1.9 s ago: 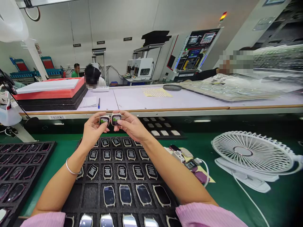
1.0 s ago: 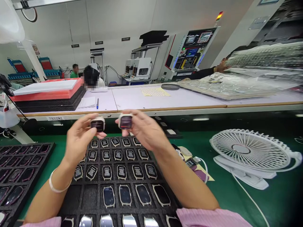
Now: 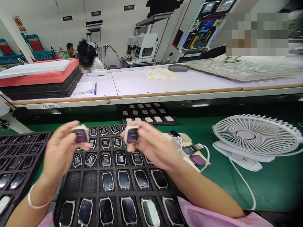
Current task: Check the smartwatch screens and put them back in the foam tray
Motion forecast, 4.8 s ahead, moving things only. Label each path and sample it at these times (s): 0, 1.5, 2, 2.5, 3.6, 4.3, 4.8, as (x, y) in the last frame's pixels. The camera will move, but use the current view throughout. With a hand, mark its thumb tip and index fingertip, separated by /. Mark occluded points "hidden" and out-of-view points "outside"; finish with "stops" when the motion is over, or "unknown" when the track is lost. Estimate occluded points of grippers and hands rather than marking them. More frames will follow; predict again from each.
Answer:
silver smartwatch body: (81, 134) (67, 193) (67, 193) (67, 193) hidden hidden hidden
silver smartwatch body: (132, 135) hidden (89, 182) stops
silver smartwatch body: (108, 181) (107, 181) (103, 168) (93, 132) (97, 142) stops
silver smartwatch body: (124, 180) (123, 180) (121, 174) (108, 136) (109, 145) stops
left hand: (77, 133)/(80, 125) (107, 183)/(103, 176) (104, 171)/(101, 166) (102, 134)/(100, 127) (103, 145)/(102, 133) stops
right hand: (136, 129)/(127, 129) (124, 178)/(131, 175) (120, 179)/(122, 175) (112, 138)/(105, 129) (113, 149)/(105, 139) stops

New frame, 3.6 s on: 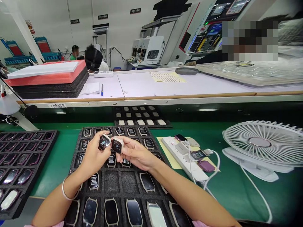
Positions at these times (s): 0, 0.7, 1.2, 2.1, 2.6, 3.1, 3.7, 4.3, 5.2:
silver smartwatch body: (104, 143) (105, 143) (105, 142) (106, 144) (106, 143) (107, 140) (110, 141) (112, 142) (113, 144)
silver smartwatch body: (117, 146) (118, 145) (118, 145) (118, 146) (119, 145) (121, 139) (123, 140) (123, 142) (125, 142)
left hand: (109, 146)/(108, 133) (110, 147)/(109, 134) (112, 146)/(110, 134) (111, 147)/(110, 134) (112, 147)/(110, 134) (110, 137)/(106, 129) (112, 143)/(108, 135) (113, 145)/(109, 137) (111, 140)/(111, 139)
right hand: (121, 150)/(112, 140) (122, 149)/(113, 140) (122, 149)/(112, 140) (123, 149)/(113, 141) (123, 149)/(112, 140) (123, 138)/(116, 131) (122, 144)/(118, 135) (121, 145)/(118, 137) (124, 138)/(119, 137)

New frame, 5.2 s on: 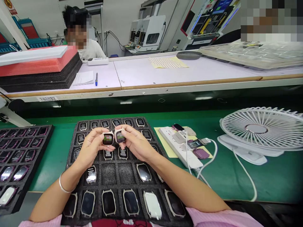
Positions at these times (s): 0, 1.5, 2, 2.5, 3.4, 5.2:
silver smartwatch body: (107, 139) (106, 136) (102, 140) (94, 150) (94, 94) hidden
silver smartwatch body: (120, 136) (119, 134) (132, 138) (162, 147) (111, 95) hidden
right hand: (119, 131)/(115, 130) (118, 139)/(115, 127) unknown

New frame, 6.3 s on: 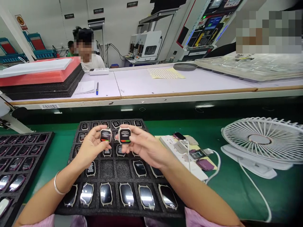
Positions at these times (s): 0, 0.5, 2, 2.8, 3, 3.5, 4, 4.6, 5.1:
silver smartwatch body: (106, 135) (110, 138) (99, 67) (102, 99) (103, 121) (105, 121) (106, 122) (106, 122) hidden
silver smartwatch body: (125, 136) (123, 137) (118, 61) (123, 95) (118, 118) (120, 119) (122, 119) (121, 120) hidden
left hand: (111, 141)/(107, 127) (112, 143)/(110, 131) (107, 78)/(99, 53) (111, 106)/(102, 84) (110, 124)/(104, 108) (109, 124)/(105, 110) stops
right hand: (131, 136)/(123, 127) (122, 144)/(120, 130) (119, 68)/(114, 54) (123, 107)/(117, 84) (119, 123)/(114, 108) (119, 124)/(115, 109) (119, 122)/(117, 109) (120, 123)/(116, 110) (185, 217)/(141, 173)

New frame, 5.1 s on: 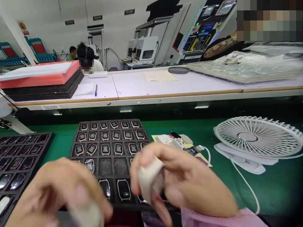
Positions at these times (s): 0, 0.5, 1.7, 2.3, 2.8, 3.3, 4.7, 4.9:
silver smartwatch body: hidden hidden (106, 168) (107, 163) (107, 159) stops
silver smartwatch body: (151, 178) (145, 175) (119, 168) (120, 164) (121, 160) stops
silver smartwatch body: (138, 170) (138, 170) (138, 170) (139, 168) (109, 139) hidden (98, 130) (99, 130)
silver smartwatch body: (153, 167) (153, 167) (153, 167) (153, 167) (155, 162) (112, 140) (113, 133) (113, 133)
right hand: (163, 187)/(132, 161) (154, 179)/(134, 159) (121, 175)/(115, 160) (150, 165)/(155, 165) (152, 162)/(152, 162) (115, 141)/(110, 133) (117, 135)/(110, 128) (117, 136)/(111, 128)

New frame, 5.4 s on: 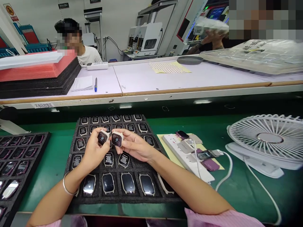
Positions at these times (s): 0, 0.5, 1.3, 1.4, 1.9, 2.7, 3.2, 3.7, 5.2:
left hand: (109, 140)/(105, 131) (110, 141)/(106, 131) (112, 139)/(107, 131) (111, 139)/(107, 131) (111, 138)/(106, 130) (108, 133)/(107, 128) (111, 139)/(105, 128) (110, 139)/(106, 128) (111, 141)/(108, 129)
right hand: (121, 143)/(113, 132) (121, 144)/(113, 132) (121, 143)/(113, 132) (121, 143)/(113, 132) (121, 142)/(113, 132) (120, 135)/(117, 127) (121, 137)/(113, 129) (120, 142)/(113, 132) (121, 145)/(113, 135)

